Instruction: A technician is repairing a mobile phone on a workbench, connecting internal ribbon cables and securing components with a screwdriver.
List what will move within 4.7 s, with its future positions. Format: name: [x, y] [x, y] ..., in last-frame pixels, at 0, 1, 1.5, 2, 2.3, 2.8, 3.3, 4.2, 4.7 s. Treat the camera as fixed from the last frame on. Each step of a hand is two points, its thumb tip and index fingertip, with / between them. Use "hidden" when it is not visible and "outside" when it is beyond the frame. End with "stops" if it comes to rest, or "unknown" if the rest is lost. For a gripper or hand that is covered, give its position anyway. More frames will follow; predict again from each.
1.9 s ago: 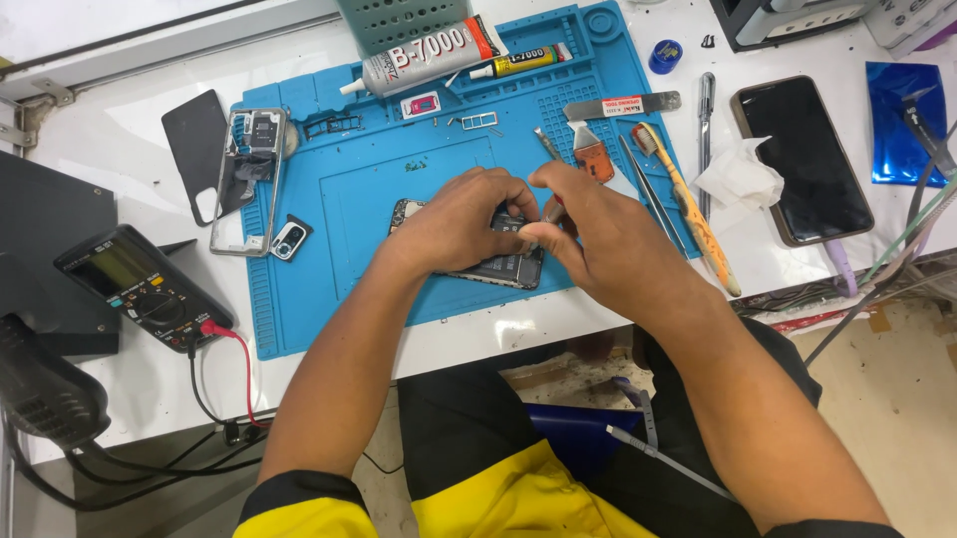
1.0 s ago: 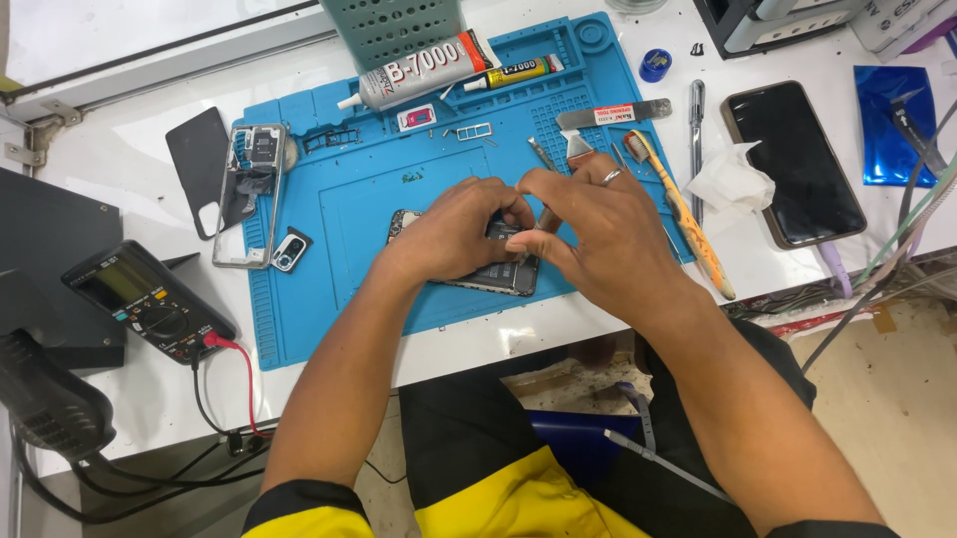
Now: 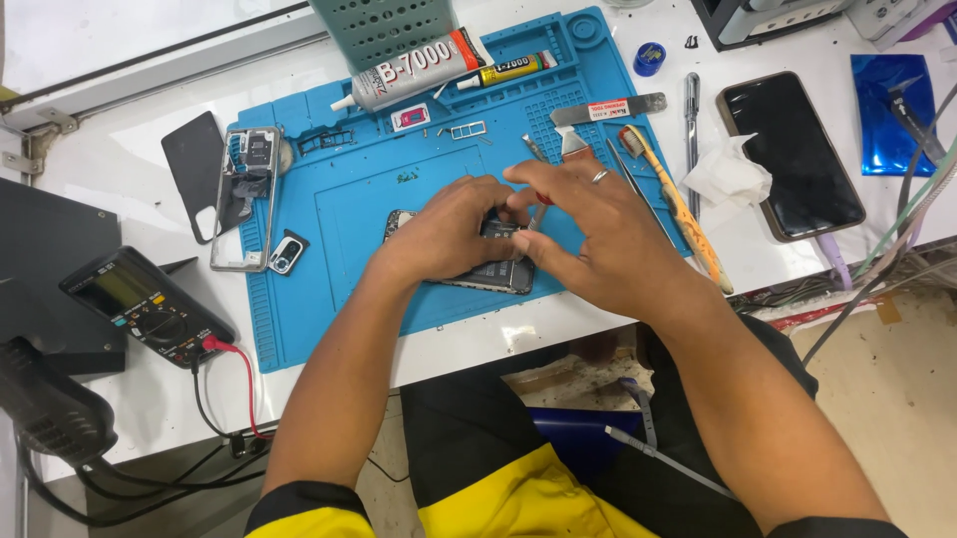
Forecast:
right hand: [517, 240]/[510, 178] [521, 242]/[502, 186] [523, 243]/[500, 184] [510, 250]/[491, 197] [516, 251]/[486, 193] [513, 246]/[492, 193] [526, 255]/[493, 194] [525, 245]/[503, 190] [523, 243]/[512, 183]

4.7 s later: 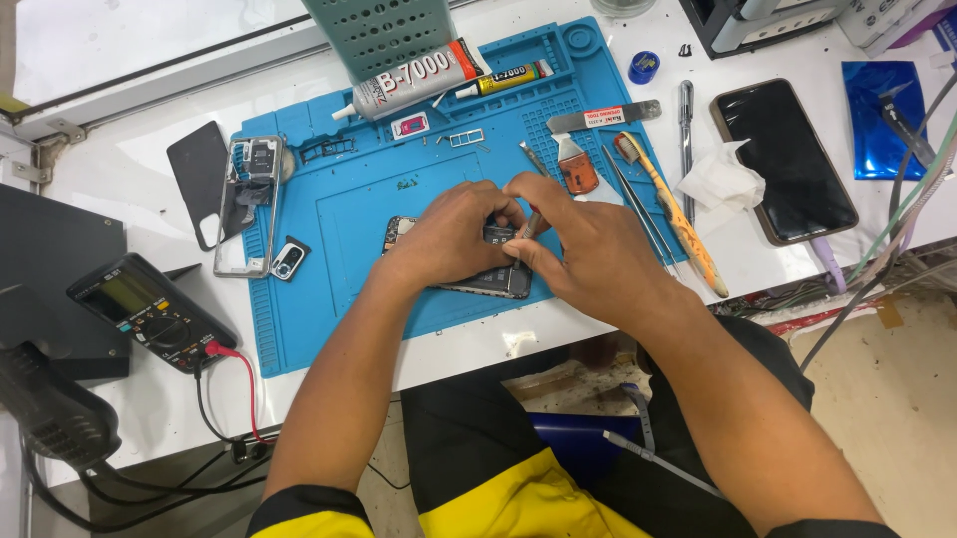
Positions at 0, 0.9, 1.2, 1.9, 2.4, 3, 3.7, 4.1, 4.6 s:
silver precision screwdriver with red cap: [526, 232] [538, 226] [537, 228] [537, 231] [534, 231] [537, 230] [577, 187] [613, 180] [612, 188]
right hand: [519, 246]/[509, 188] [530, 244]/[520, 185] [525, 243]/[516, 186] [528, 244]/[513, 194] [524, 246]/[511, 195] [525, 248]/[515, 191] [568, 196]/[618, 89] [614, 184]/[616, 166] [616, 194]/[632, 157]

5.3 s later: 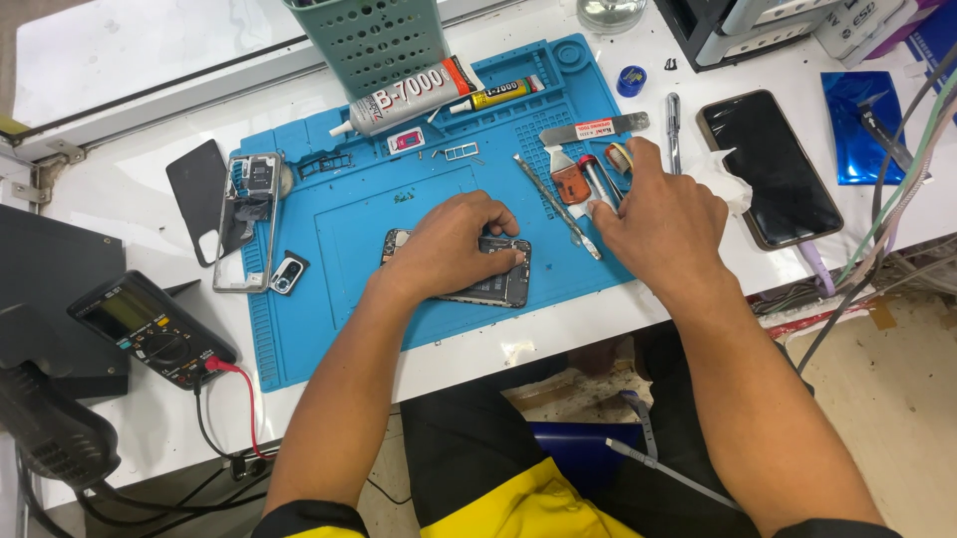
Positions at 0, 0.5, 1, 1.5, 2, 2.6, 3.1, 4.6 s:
opened smartphone with exposed battery: [456, 267] [455, 268] [455, 261] [458, 270] [459, 268] [456, 266] [457, 267] [474, 189]
left hand: [515, 258]/[515, 234] [514, 258]/[514, 234] [514, 257]/[514, 233] [500, 242]/[503, 226] [500, 264]/[497, 228] [489, 316]/[496, 236] [487, 319]/[495, 240] [499, 215]/[517, 146]
right hand: [611, 208]/[639, 149] [612, 209]/[641, 147] [590, 206]/[606, 164] [545, 221]/[544, 203] [548, 217]/[543, 201] [537, 237]/[527, 215] [519, 266]/[518, 233] [533, 245]/[515, 241]

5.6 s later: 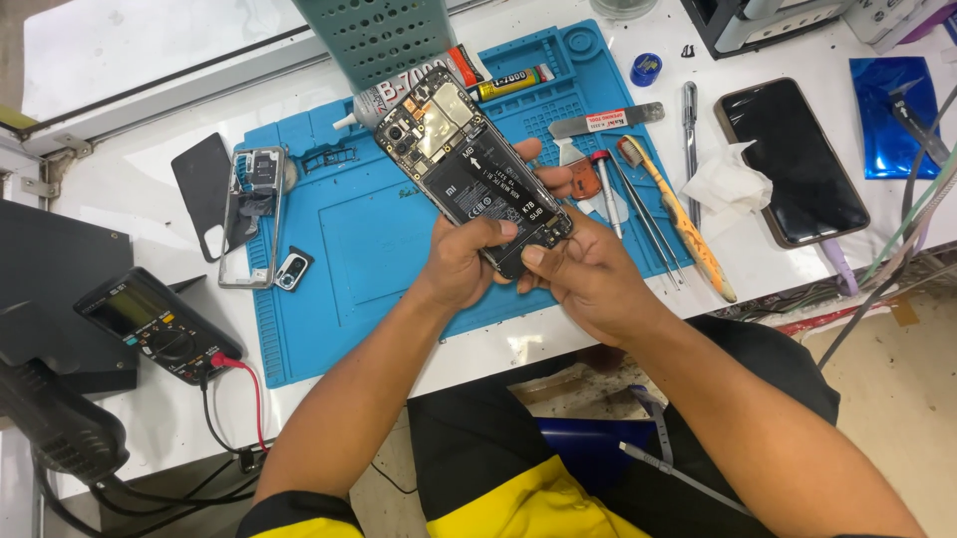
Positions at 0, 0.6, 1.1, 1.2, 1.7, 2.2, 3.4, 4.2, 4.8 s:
opened smartphone with exposed battery: [474, 173] [471, 176] [469, 178] [470, 178] [469, 178] [470, 180] [461, 178] [449, 180] [466, 181]
gray USB charging cable: [641, 456] [641, 456] [641, 456] [641, 456] [641, 456] [641, 456] [641, 456] [653, 501] [553, 292]
left hand: [509, 240]/[532, 143] [513, 243]/[534, 151] [515, 247]/[536, 154] [516, 248]/[537, 155] [516, 245]/[538, 153] [514, 248]/[539, 157] [495, 207]/[525, 161] [464, 175]/[507, 153] [457, 173]/[525, 151]
right hand: [524, 246]/[517, 230] [553, 230]/[530, 234] [557, 231]/[532, 234] [558, 230]/[533, 233] [551, 229]/[528, 233] [551, 231]/[530, 237] [583, 372]/[587, 384] [684, 524]/[671, 460] [566, 306]/[537, 294]

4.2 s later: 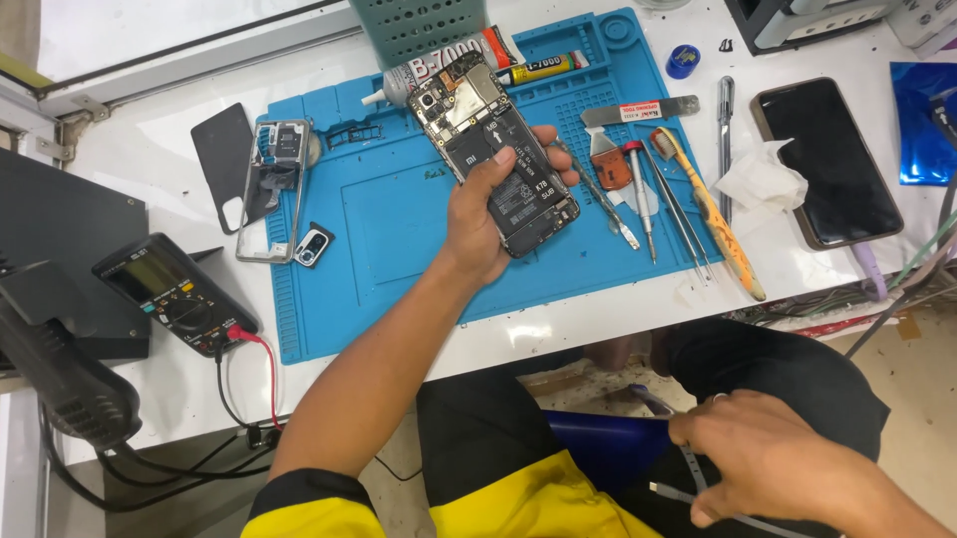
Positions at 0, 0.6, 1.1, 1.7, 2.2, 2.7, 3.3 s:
opened smartphone with exposed battery: [492, 158] [509, 160] [508, 160] [504, 161] [504, 163] [518, 163] [573, 148]
gray USB charging cable: [673, 495] [600, 275] [582, 267] [582, 261] [579, 258] [594, 269] [611, 282]
left hand: [510, 152]/[552, 134] [503, 151]/[570, 133] [511, 156]/[571, 136] [516, 158]/[565, 136] [524, 160]/[567, 143] [523, 161]/[557, 147] [545, 160]/[525, 195]
right hand: [701, 519]/[688, 456] [602, 293]/[569, 280] [576, 284]/[567, 263] [578, 272]/[563, 265] [579, 264]/[560, 284] [568, 252]/[586, 207] [608, 244]/[601, 224]

